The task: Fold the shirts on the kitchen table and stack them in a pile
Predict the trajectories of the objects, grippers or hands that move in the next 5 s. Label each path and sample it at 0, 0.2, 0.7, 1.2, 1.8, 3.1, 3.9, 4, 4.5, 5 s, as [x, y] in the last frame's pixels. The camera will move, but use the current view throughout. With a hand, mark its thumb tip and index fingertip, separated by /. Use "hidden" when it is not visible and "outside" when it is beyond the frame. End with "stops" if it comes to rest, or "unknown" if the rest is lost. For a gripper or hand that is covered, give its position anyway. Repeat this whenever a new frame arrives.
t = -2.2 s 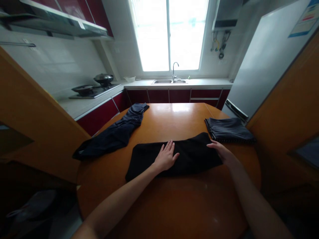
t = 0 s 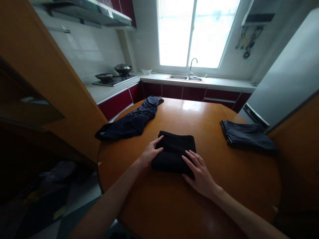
left hand: [165, 148]/[163, 135] [164, 150]/[164, 137] [165, 152]/[163, 137] [160, 149]/[161, 137] [177, 151]/[178, 141] [171, 144]/[171, 135] [190, 173]/[198, 161] [189, 171]/[199, 164] [181, 160]/[187, 153] [163, 148]/[160, 137]
right hand: [187, 172]/[182, 156] [192, 170]/[183, 156] [197, 170]/[183, 157] [198, 173]/[182, 158] [196, 171]/[181, 157] [186, 137]/[184, 134] [196, 134]/[192, 134] [197, 136]/[193, 135] [195, 152]/[194, 148] [187, 155]/[190, 158]

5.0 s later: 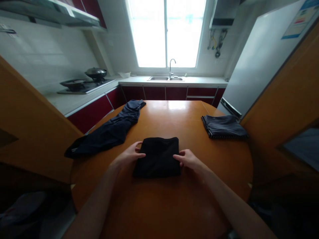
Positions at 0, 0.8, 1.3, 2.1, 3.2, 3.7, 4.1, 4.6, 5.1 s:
plain black shirt: [158, 157] [167, 158] [208, 150] [225, 121] [221, 123] [222, 126] stops
left hand: [148, 154]/[144, 143] [162, 154]/[159, 141] [199, 147]/[192, 130] [218, 120]/[210, 110] [217, 135]/[216, 125] [164, 134]/[163, 128] [151, 137]/[151, 134] [148, 136]/[149, 132] [115, 133]/[112, 130]
right hand: [173, 156]/[176, 159] [183, 157]/[183, 155] [228, 149]/[222, 144] [237, 117]/[237, 117] [227, 113]/[227, 109] [181, 139]/[180, 134] [176, 137]/[177, 132] [177, 138]/[177, 133] [177, 138]/[178, 134]

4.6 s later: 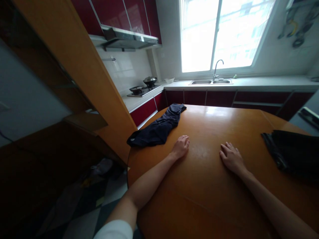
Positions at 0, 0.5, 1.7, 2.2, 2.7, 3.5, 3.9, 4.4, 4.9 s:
navy button-up shirt: [160, 127] [160, 128] [164, 131] [171, 133] [175, 133] [215, 159] [218, 164] [217, 164] [216, 163]
black shirt with white stripes: [134, 139] [134, 139] [134, 139] [134, 139] [134, 139] [134, 139] [170, 132] [160, 127] [156, 130]
left hand: [188, 141]/[189, 137] [160, 131]/[158, 128] [190, 144]/[193, 135] [188, 142]/[192, 141] [158, 130]/[161, 127] [174, 136]/[171, 131] [188, 129]/[188, 124] [178, 119]/[175, 117] [216, 139]/[215, 132]
right hand: [221, 151]/[222, 146] [222, 152]/[222, 147] [222, 152]/[222, 147] [212, 152]/[210, 144] [204, 146]/[200, 146] [276, 190]/[268, 187] [283, 207]/[269, 191] [279, 195]/[271, 183] [265, 176]/[258, 169]

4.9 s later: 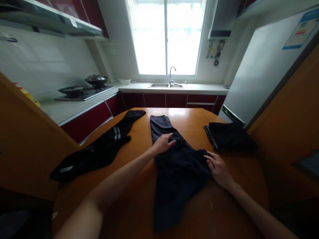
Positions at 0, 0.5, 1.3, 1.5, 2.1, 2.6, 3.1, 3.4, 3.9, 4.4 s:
navy button-up shirt: [175, 163] [177, 165] [170, 180] [170, 180] [171, 180] [170, 181] [169, 177] [170, 176] [172, 172] [172, 171]
left hand: [173, 140]/[172, 134] [165, 144]/[168, 137] [118, 175]/[119, 166] [141, 153]/[141, 147] [165, 163]/[167, 153] [168, 150]/[169, 145] [161, 140]/[160, 136] stops
right hand: [208, 162]/[204, 157] [214, 164]/[208, 161] [232, 179]/[228, 175] [209, 160]/[204, 158] [206, 160]/[202, 153] [198, 152]/[197, 146] [195, 140]/[193, 135] [196, 142]/[193, 138] [193, 125]/[194, 126] [196, 124]/[199, 119]

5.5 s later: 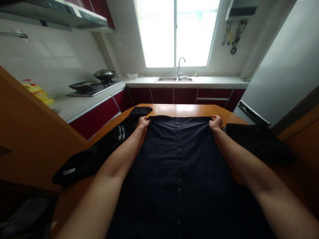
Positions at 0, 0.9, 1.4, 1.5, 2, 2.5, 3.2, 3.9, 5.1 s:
right hand: [210, 122]/[212, 117] [196, 124]/[198, 119] [180, 127]/[180, 122] [180, 125]/[180, 120] [180, 123]/[179, 119] [180, 123]/[179, 120] [196, 126]/[198, 122] [190, 120]/[192, 116] [179, 128]/[179, 123]

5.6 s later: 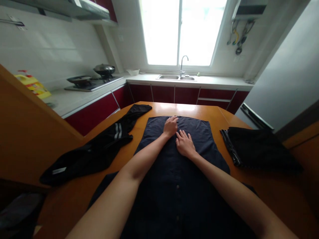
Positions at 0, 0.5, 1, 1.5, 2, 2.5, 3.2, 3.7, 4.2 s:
left hand: [176, 123]/[178, 119] [160, 120]/[159, 116] [168, 138]/[167, 131] [163, 145]/[160, 137] [175, 168]/[173, 155] [167, 203]/[174, 183] outside outside outside
right hand: [176, 139]/[176, 133] [177, 140]/[176, 133] [177, 139]/[177, 132] [199, 148]/[201, 140] [186, 167]/[187, 155] [198, 191]/[194, 172] outside outside outside

